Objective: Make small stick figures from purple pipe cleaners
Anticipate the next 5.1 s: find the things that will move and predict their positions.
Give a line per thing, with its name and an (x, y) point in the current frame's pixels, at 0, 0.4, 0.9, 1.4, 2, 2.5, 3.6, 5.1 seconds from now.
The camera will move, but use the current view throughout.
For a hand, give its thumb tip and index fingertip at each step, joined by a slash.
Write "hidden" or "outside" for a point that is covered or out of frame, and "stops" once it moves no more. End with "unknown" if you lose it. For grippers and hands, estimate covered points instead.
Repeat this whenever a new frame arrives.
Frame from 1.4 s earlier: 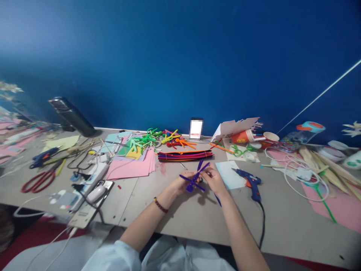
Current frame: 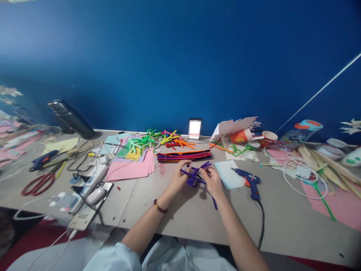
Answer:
purple pipe cleaner stick figure: (196, 177) (198, 170) (200, 169) (194, 169) stops
left hand: (191, 166)/(192, 163) (193, 170)/(194, 167) (194, 176)/(197, 169) (194, 166)/(192, 174) (195, 167)/(193, 172) stops

